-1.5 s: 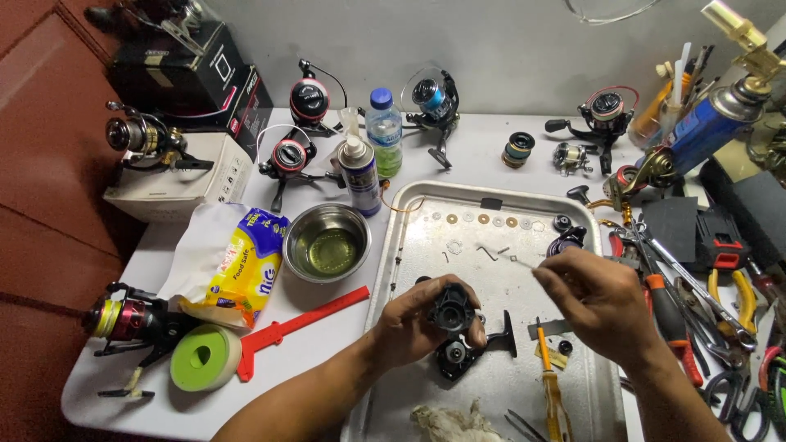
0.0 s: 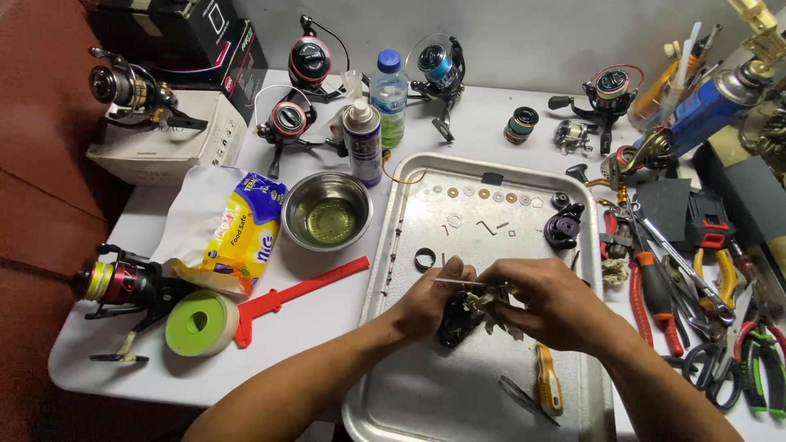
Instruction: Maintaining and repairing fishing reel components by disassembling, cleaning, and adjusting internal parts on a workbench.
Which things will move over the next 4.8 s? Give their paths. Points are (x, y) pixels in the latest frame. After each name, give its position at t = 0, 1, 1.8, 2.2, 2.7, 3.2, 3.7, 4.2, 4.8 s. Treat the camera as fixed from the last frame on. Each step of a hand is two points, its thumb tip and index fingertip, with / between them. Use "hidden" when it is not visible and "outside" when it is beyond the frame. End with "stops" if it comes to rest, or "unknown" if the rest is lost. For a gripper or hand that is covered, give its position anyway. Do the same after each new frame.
black reel side cover: (458, 307) (459, 309) (455, 289) (476, 291) (491, 280) (494, 284) (453, 244) (459, 251) (472, 255)
red-handled screwdriver: (491, 287) (506, 315) (535, 286) (531, 268) (564, 268) (558, 264) (547, 260) (551, 368) (517, 389)
dirty white rag: (495, 309) (502, 323) (452, 379) (452, 379) (452, 379) (452, 379) (452, 379) (452, 379) (482, 345)
left hand: (463, 258)/(482, 306) (486, 276)/(472, 331) (458, 244)/(481, 273) (501, 336)/(484, 257) (496, 307)/(487, 253) (498, 309)/(494, 254) (467, 260)/(453, 225) (470, 272)/(467, 234) (468, 267)/(472, 229)
right hand: (490, 307)/(480, 291) (505, 311)/(500, 300) (508, 310)/(500, 297) (493, 294)/(483, 273) (514, 294)/(508, 266) (519, 278)/(504, 264) (524, 270)/(506, 275) (537, 383)/(554, 374) (490, 367)/(490, 360)

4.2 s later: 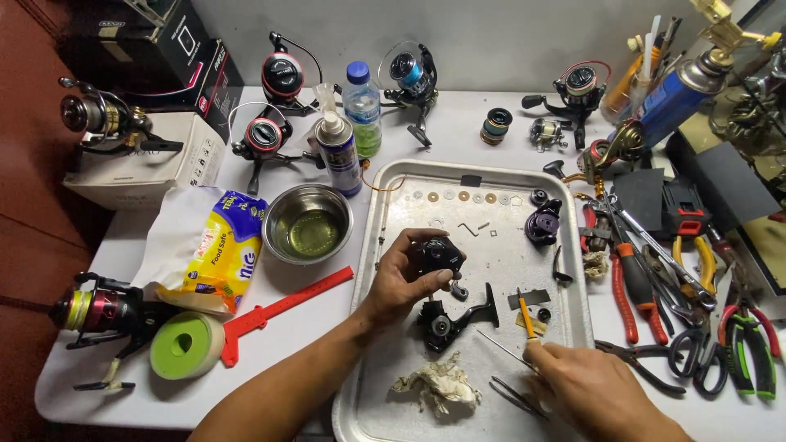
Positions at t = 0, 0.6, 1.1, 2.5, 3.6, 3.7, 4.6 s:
black reel side cover: (436, 255) (450, 258) (445, 275) (444, 270) (447, 254) (457, 257) (453, 279)
red-handled screwdriver: (531, 366) (490, 388) stops
dirty white rag: (438, 386) (464, 347) (475, 281) (465, 266) (488, 263) (497, 264) (469, 270)
left hand: (448, 276)/(444, 239) (446, 271)/(449, 233) (461, 282)/(464, 259) (448, 270)/(445, 254) (445, 263)/(438, 250) (452, 272)/(447, 260) (452, 260)/(448, 263)
right hand: (526, 381)/(542, 371) (475, 369)/(474, 362) (468, 265)/(465, 257) (465, 283)/(451, 246) (464, 259)/(463, 249) (472, 252)/(470, 248) (488, 289)/(464, 266)

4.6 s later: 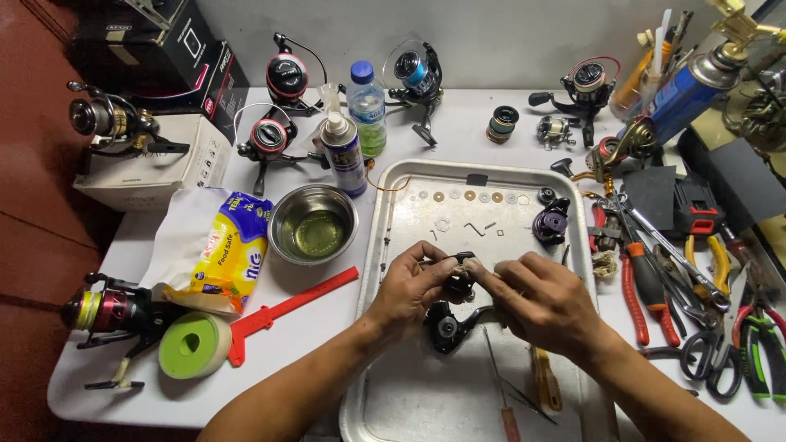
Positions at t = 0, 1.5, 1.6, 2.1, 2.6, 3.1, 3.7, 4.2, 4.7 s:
black reel side cover: (458, 279) (464, 269) (466, 275) (463, 278) (470, 284) (467, 290) (462, 289) (451, 303) (446, 295)
dirty white rag: (474, 270) (484, 289) (487, 293) (481, 303) (492, 300) (487, 308) (501, 293) (478, 296) (474, 292)
left hand: (457, 260)/(453, 262) (458, 269)/(445, 271) (463, 278)/(453, 275) (462, 280)/(445, 281) (472, 310)/(457, 276) (476, 317)/(485, 267) (465, 303)/(490, 272) (480, 317)/(491, 289) (474, 305)/(484, 274)
right hand: (494, 289)/(469, 266) (493, 306)/(487, 293) (485, 306)/(481, 272) (475, 314)/(467, 301) (490, 313)/(485, 302) (485, 315)/(482, 307) (503, 297)/(504, 286) (481, 305)/(471, 292) (477, 302)/(474, 289)

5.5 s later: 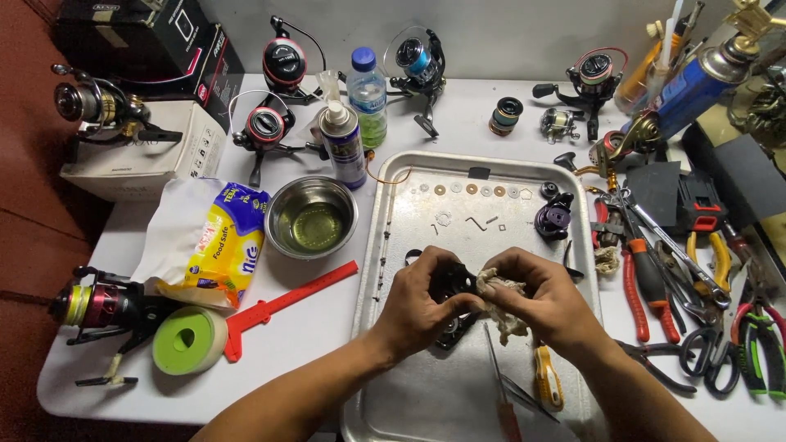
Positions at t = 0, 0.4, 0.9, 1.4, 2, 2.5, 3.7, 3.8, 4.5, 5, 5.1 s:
black reel side cover: (451, 282) (461, 300) (449, 295) (446, 305) (452, 295) hidden hidden hidden (412, 250) (416, 280) (416, 292)
dirty white rag: (501, 302) (504, 311) (505, 308) (463, 300) (509, 316) (513, 310) (489, 300) (486, 293) (507, 306) (441, 406) (441, 406)
left hand: (482, 302)/(458, 272) (472, 285)/(471, 293) (455, 263)/(457, 284) (459, 265)/(455, 288) (469, 291)/(457, 294) (473, 296)/(468, 299) (446, 258)/(463, 272) (445, 257)/(465, 273) (399, 204)/(429, 242) (440, 259)/(425, 270) (441, 278)/(427, 280)
right hand: (484, 293)/(478, 278) (481, 293)/(479, 296) (487, 306)/(485, 291) (472, 316)/(456, 296) (487, 307)/(484, 299) (484, 307)/(484, 299) (467, 287)/(471, 278) (469, 281)/(473, 274) (496, 281)/(485, 276) (494, 312)/(487, 296) (494, 319)/(486, 303)

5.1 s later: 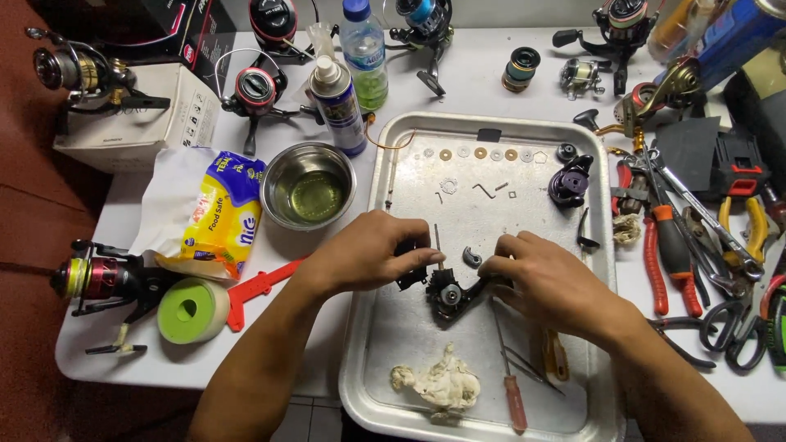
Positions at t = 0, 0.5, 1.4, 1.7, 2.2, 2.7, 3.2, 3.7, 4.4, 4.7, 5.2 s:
black reel side cover: (410, 268) (398, 278) (403, 336) stops
black reel body with shaft: (452, 297) (454, 291) (463, 262) (469, 262) (468, 246) (469, 245) (469, 248) (469, 249) (452, 225) (449, 252) (458, 323)
tiny metal reel part: hidden hidden hidden hidden hidden hidden (490, 252) (489, 249) (517, 234) (544, 214) (532, 241)
left hand: (438, 253)/(425, 254) (428, 265)/(415, 256) (443, 245)/(478, 220) (454, 273)/(486, 231) (482, 276)/(471, 214) (478, 258)/(475, 225) (475, 257)/(473, 226) (480, 265)/(471, 224) (470, 252)/(458, 202) (454, 276)/(464, 233) (451, 333)/(463, 308)
right hand: (498, 294)/(490, 277) (510, 276)/(503, 276) (502, 246)/(491, 236) (504, 246)/(491, 237) (503, 241)/(499, 227) (487, 263)/(490, 256) (491, 252)/(492, 252) (492, 252)/(495, 248) (516, 237)/(519, 233) (546, 218)/(549, 212) (538, 240)/(532, 242)

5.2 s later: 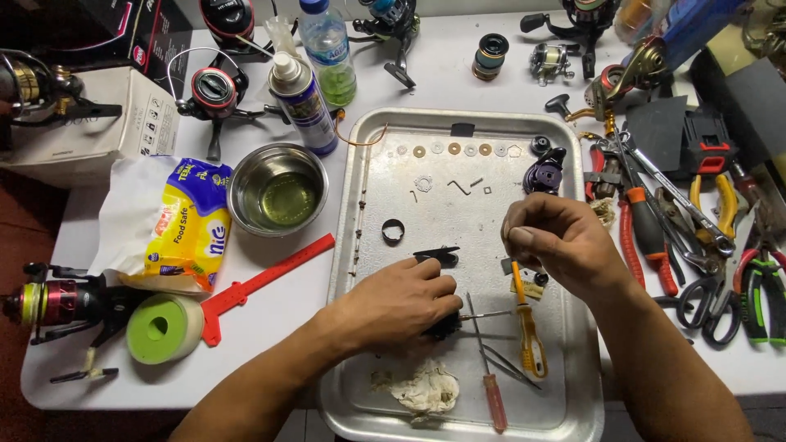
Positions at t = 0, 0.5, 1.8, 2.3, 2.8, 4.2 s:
tiny metal reel part: (508, 233) (463, 249) (463, 271) (441, 262) (437, 260) (435, 259)
red-handled pliers: (757, 259) (757, 259) (757, 259) hidden hidden (767, 195)
left hand: (435, 330)/(445, 303) (457, 258)/(464, 251) (451, 275)/(464, 275) (432, 262)/(448, 267) (425, 259)/(439, 264) (421, 260)/(435, 261)
right hand: (514, 232)/(509, 234) (467, 252)/(463, 254) (761, 249)/(776, 245) unknown

